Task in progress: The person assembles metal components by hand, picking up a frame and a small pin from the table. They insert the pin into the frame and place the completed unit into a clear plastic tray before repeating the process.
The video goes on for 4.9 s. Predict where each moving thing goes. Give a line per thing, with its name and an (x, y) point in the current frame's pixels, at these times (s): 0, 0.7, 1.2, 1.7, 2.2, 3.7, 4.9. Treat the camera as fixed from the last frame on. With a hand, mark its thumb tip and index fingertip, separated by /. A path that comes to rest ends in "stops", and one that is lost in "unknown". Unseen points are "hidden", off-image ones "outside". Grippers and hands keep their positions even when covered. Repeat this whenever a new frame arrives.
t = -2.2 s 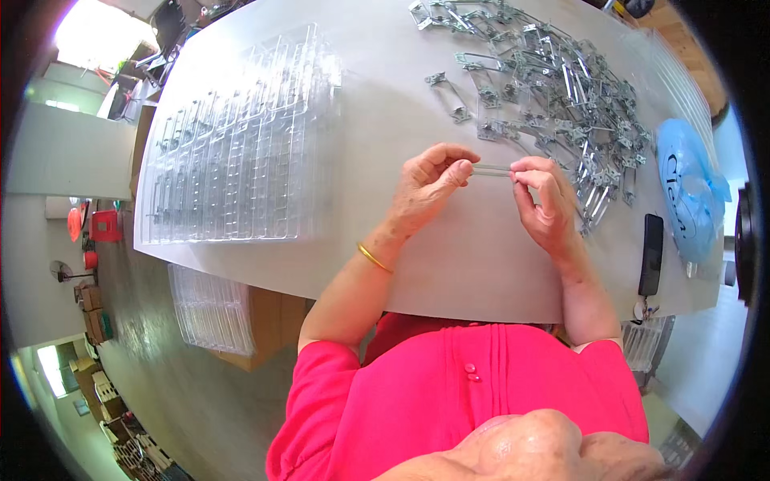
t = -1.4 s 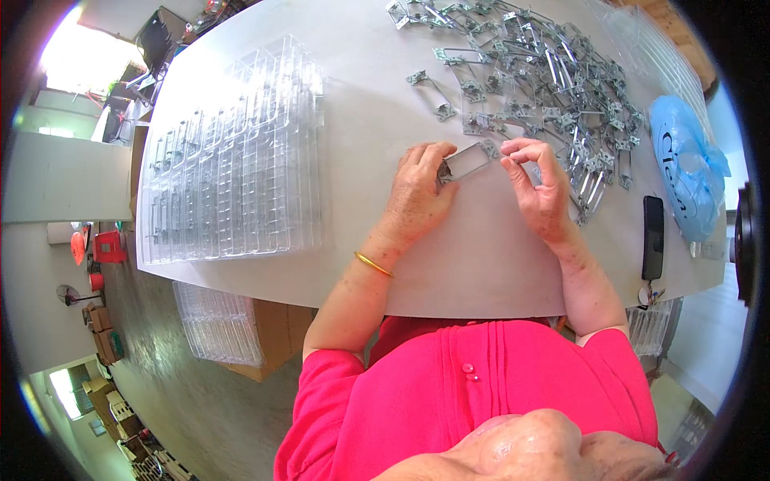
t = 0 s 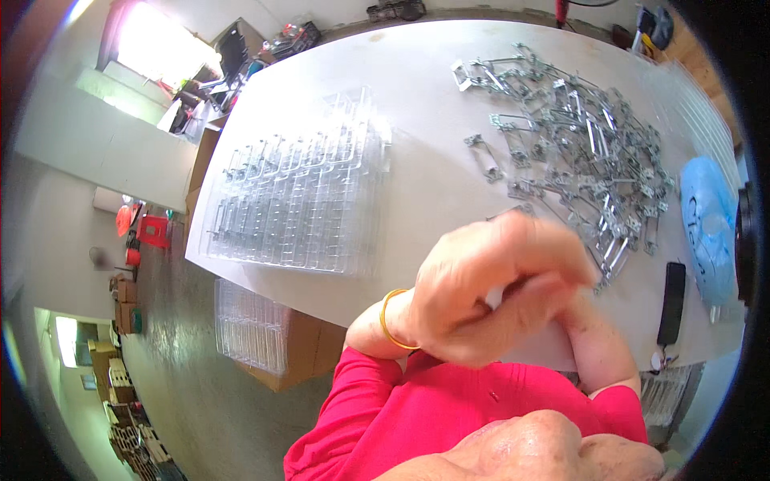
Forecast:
rectangular metal frame with end brackets: (507, 219) (507, 219) (507, 219) (507, 219) (507, 219) hidden (496, 229)
left hand: (543, 256)/(558, 250) (474, 265)/(455, 258) (464, 320)/(422, 301) (497, 379)/(498, 353) (480, 343)/(448, 303) (509, 224)/(497, 226) (473, 237)/(477, 232)
right hand: (507, 273)/(512, 267) (507, 271)/(515, 265) (504, 272)/(511, 267) (509, 268)/(517, 263) (509, 270)/(517, 265) (506, 273)/(515, 265) (514, 258)/(522, 255)

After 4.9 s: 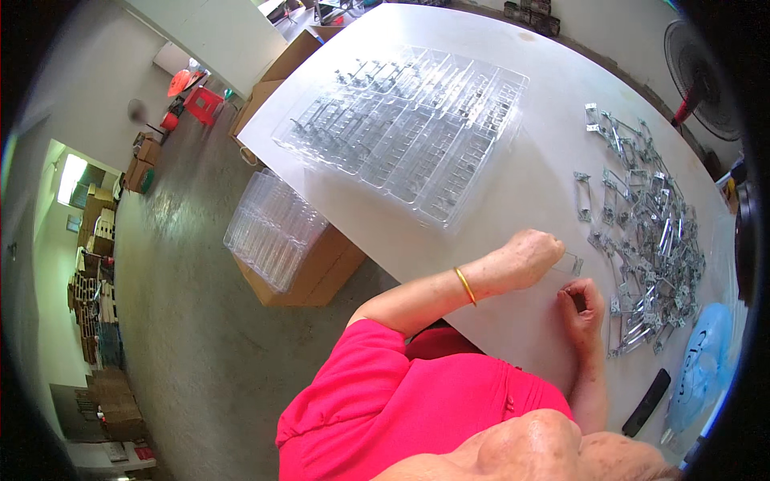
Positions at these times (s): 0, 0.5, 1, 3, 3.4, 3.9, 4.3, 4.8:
rectangular metal frame with end brackets: (564, 262) (547, 256) (540, 255) (419, 82) stops
left hand: (543, 258)/(548, 256) (516, 262)/(522, 258) (515, 267)/(520, 262) (404, 85)/(410, 87) (431, 107)/(432, 103) (585, 277)/(585, 271) (594, 241)/(593, 240) (603, 245)/(601, 243)
right hand: (563, 294)/(571, 296) (571, 289)/(579, 291) (570, 291)/(577, 292) (566, 292)/(575, 294) (566, 292)/(574, 294) (581, 282)/(584, 280) stops

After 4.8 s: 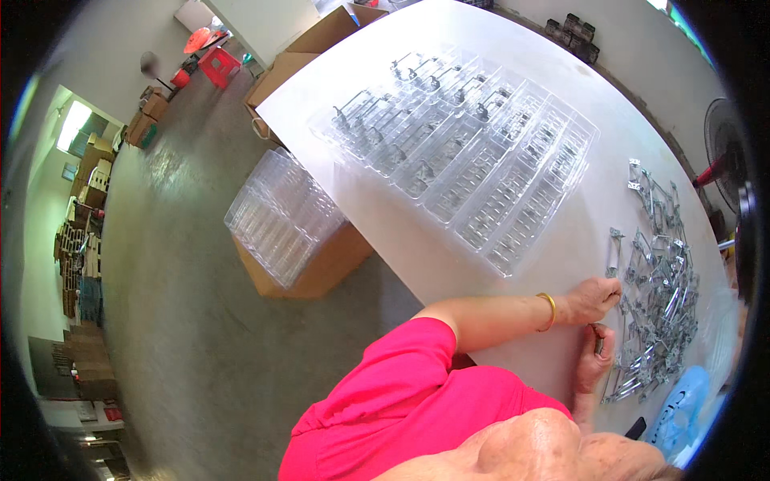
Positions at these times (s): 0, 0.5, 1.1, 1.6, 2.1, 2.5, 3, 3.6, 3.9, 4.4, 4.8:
right hand: (591, 330)/(594, 328) (601, 324)/(603, 320) (614, 314)/(617, 314) (608, 313)/(612, 311) stops

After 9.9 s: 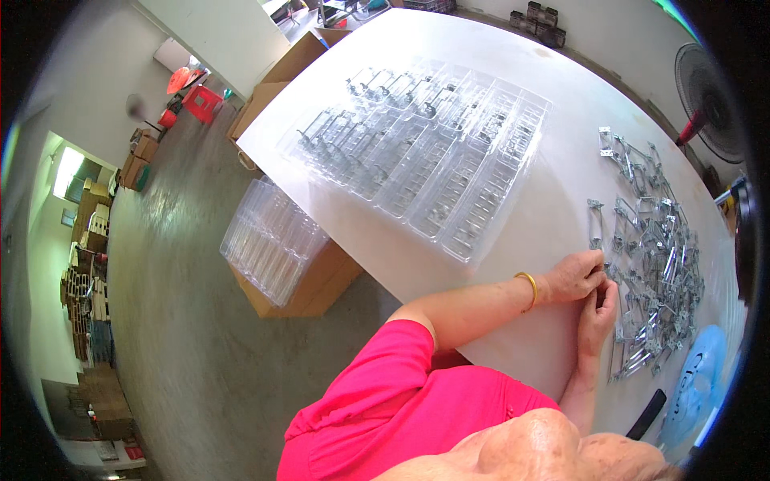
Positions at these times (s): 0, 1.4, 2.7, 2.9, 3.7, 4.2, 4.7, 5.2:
rectangular metal frame with end brackets: (596, 224) (596, 224) (596, 224) (596, 224) (596, 224) (590, 220) (597, 305) (583, 335)
small metal pin: hidden hidden hidden hidden (592, 311) (590, 311) (615, 311) (609, 320)
left hand: (603, 277)/(595, 273) (643, 281)/(616, 294) (386, 456)/(503, 432) (451, 478)/(504, 432) (646, 227)/(636, 236) (589, 237)/(584, 229) (604, 287)/(601, 295) (596, 305)/(592, 325)
right hand: (595, 285)/(595, 281) (596, 311)/(597, 312) (599, 315)/(600, 316) (597, 316)/(599, 317) (586, 320)/(589, 319) (586, 321)/(587, 320) (609, 319)/(614, 318) (602, 325)/(609, 322)

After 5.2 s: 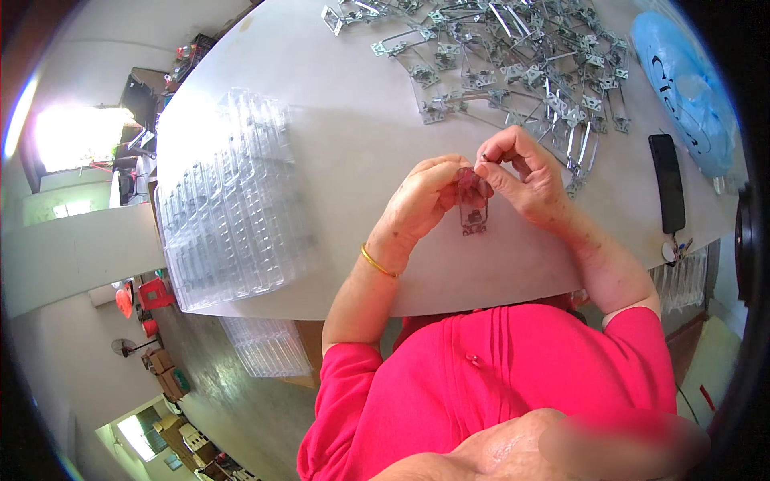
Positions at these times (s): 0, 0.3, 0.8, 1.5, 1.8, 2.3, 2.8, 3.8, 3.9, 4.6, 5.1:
rectangular metal frame with end brackets: (473, 201) (479, 175) (474, 182) (472, 194) (473, 199) (471, 202) (470, 209) (452, 179) (452, 180) (477, 178) (480, 219)
small metal pin: (485, 158) (504, 132) (509, 130) (501, 150) (498, 157) (499, 166) (491, 170) (482, 148) (482, 149) (483, 160) (506, 164)
left hand: (459, 159)/(482, 175) (462, 155)/(480, 168) (458, 160)/(466, 184) (467, 168)/(472, 188) (470, 174)/(474, 193) (468, 173)/(475, 195) (458, 178)/(461, 205) (447, 167)/(456, 184) (447, 168)/(456, 185) (467, 188)/(465, 193) (468, 213)/(468, 224)
right hand: (483, 171)/(488, 160) (496, 146)/(504, 139) (509, 136)/(515, 127) (497, 155)/(503, 148) (491, 161)/(505, 155) (495, 169)/(497, 160) (498, 170)/(494, 151) (495, 162)/(491, 161) (494, 162)/(490, 158) (491, 155)/(479, 161) (500, 145)/(503, 158)

